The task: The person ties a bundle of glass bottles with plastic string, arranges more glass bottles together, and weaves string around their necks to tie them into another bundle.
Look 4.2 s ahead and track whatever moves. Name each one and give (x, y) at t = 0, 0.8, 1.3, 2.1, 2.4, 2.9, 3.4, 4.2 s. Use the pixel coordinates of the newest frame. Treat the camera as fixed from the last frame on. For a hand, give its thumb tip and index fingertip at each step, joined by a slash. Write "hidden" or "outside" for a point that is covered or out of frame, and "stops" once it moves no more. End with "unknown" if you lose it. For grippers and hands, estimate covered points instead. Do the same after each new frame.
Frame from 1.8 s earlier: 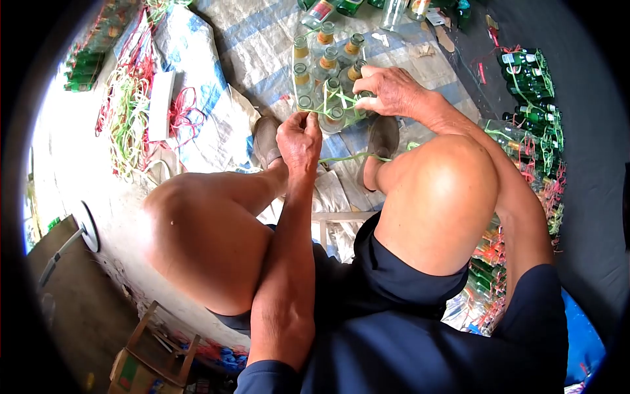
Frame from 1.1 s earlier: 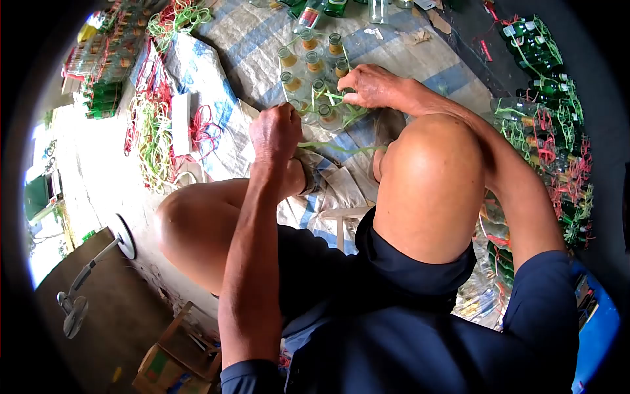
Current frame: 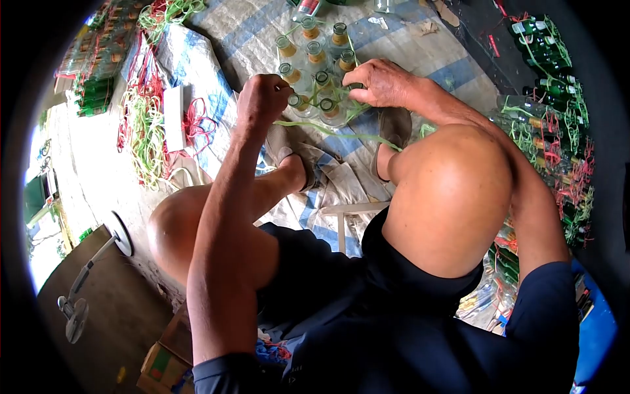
bundle of clear glass bottles: (317, 73) (322, 72) (331, 70) (318, 71) stops
light green plastic string: (297, 98) (294, 100) (340, 102) (335, 105) (335, 104) (335, 101) stops
left hand: (287, 90)/(284, 88) (291, 103)/(290, 105) (345, 107)/(342, 107) (336, 109)/(338, 110) (334, 101)/(336, 110) (333, 98)/(334, 106) (335, 98)/(337, 103) (335, 96)/(339, 103)
right hand: (354, 95)/(348, 82) (361, 94)/(359, 81) (383, 48)/(365, 48) (351, 91)/(339, 98) (354, 92)/(336, 105) (347, 89)/(345, 95) (355, 85)/(351, 84) (363, 68)/(368, 65)

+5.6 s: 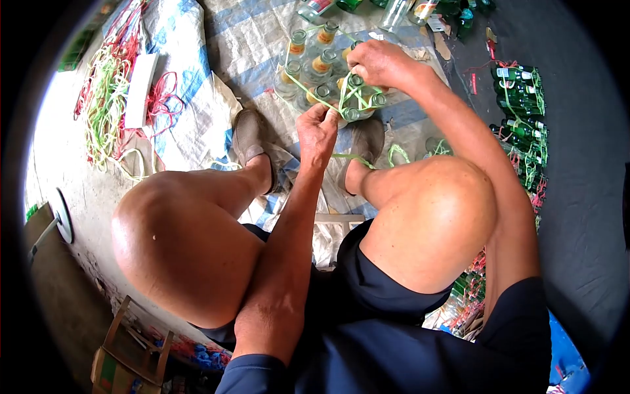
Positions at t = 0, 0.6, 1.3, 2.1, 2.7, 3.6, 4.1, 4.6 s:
light green plastic string: (340, 109) (333, 110) (332, 110) (338, 102) (326, 97) (314, 98) (309, 93) (323, 120)
left hand: (338, 107)/(342, 108) (328, 111)/(326, 112) (325, 112)/(318, 109) (333, 94)/(325, 93) (329, 78)/(326, 74) (312, 87)/(303, 83) (309, 90)/(302, 94) (321, 118)/(323, 128)
right hand: (360, 68)/(360, 69) (371, 101)/(373, 92) (375, 109)/(376, 98) (373, 109)/(374, 100) (374, 109)/(373, 96) (374, 111)/(375, 99) (374, 116)/(376, 101) (386, 105)/(382, 90)

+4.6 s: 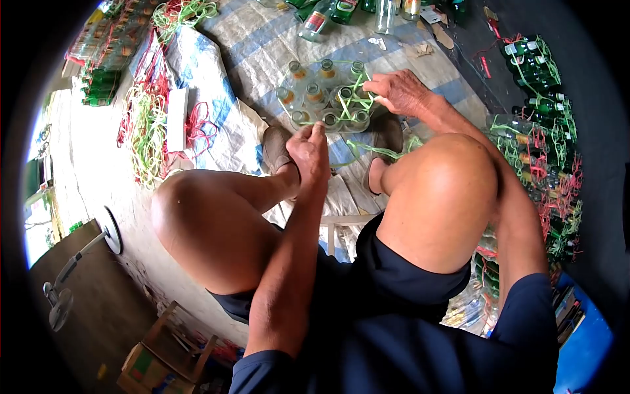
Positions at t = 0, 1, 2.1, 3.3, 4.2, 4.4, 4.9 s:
light green plastic string: (324, 123) (336, 127) (338, 131) (327, 129) stops
left hand: (321, 122)/(325, 130) (334, 131)/(338, 136) (335, 131)/(340, 134) (325, 131)/(327, 133) (322, 133)/(326, 141) (325, 132)/(330, 135) (327, 130)/(331, 134)
right hand: (379, 100)/(371, 87) (400, 120)/(391, 99) (416, 111)/(410, 99) (341, 122)/(326, 127) (334, 112)/(327, 112) (337, 107)/(329, 106) (328, 93)/(325, 90)

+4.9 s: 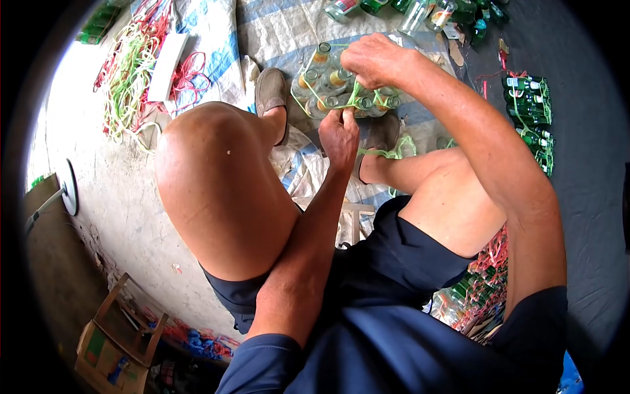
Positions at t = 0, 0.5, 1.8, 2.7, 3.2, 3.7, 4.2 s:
bundle of clear glass bottles: (345, 81) (344, 81) (347, 84) (347, 83) (353, 83) (354, 83) (359, 82)
light green plastic string: (351, 104) (348, 104) (351, 103) (340, 108) (339, 112) (344, 111) (341, 106)
left hand: (348, 108)/(349, 114) (346, 108)/(350, 110) (351, 107)/(356, 110) (335, 115)/(339, 126) (335, 117)/(336, 122) (340, 115)/(334, 118) (339, 92)/(334, 93)
right hand: (366, 72)/(363, 69) (356, 63)/(352, 61) (347, 62)/(341, 64) (354, 86)/(348, 73) (355, 105)/(347, 71) (361, 100)/(351, 81) (363, 100)/(350, 79)

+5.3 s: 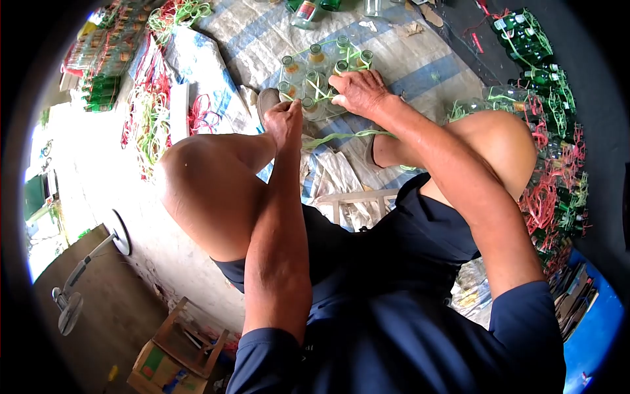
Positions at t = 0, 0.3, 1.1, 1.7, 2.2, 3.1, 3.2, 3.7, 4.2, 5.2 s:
bundle of clear glass bottles: (323, 81) (324, 78) (335, 72) stops
light green plastic string: (300, 101) (301, 102) (336, 103) (330, 107) (326, 107) (325, 104) (326, 104) (328, 102) stops
left hand: (297, 99)/(295, 104) (297, 101)/(296, 104) (336, 104)/(336, 106) (330, 111)/(331, 109) (324, 107)/(328, 111) (324, 105)/(330, 110) (324, 103)/(330, 108) stops
right hand: (336, 100)/(341, 86) (335, 102)/(340, 90) (367, 75)/(357, 72) (337, 88)/(334, 90) (338, 95)/(325, 104) (332, 91)/(328, 91) (335, 87)/(329, 87) (342, 70)/(342, 65) (334, 62)/(326, 61) (329, 62)/(322, 60)

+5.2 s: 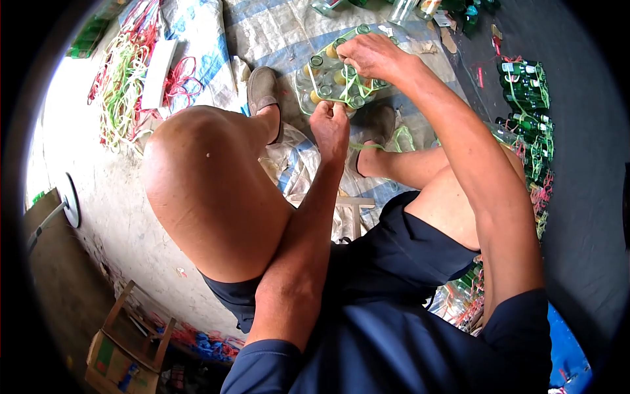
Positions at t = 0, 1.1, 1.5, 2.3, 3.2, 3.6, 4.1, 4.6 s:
light green plastic string: (344, 99) (332, 105) (330, 104) (343, 97) (326, 91) (318, 90) (315, 92) (345, 109)
left hand: (341, 103)/(346, 109) (327, 110)/(330, 114) (323, 110)/(324, 110) (336, 91)/(331, 88) (324, 85)/(316, 80) (313, 83)/(304, 83) (311, 89)/(305, 93) (343, 111)/(343, 116)
right hand: (360, 63)/(353, 58) (350, 106)/(357, 74) (352, 103)/(357, 73) (352, 104)/(357, 73) (353, 102)/(359, 73) (355, 105)/(365, 87) (350, 113)/(359, 106) (383, 106)/(384, 96)

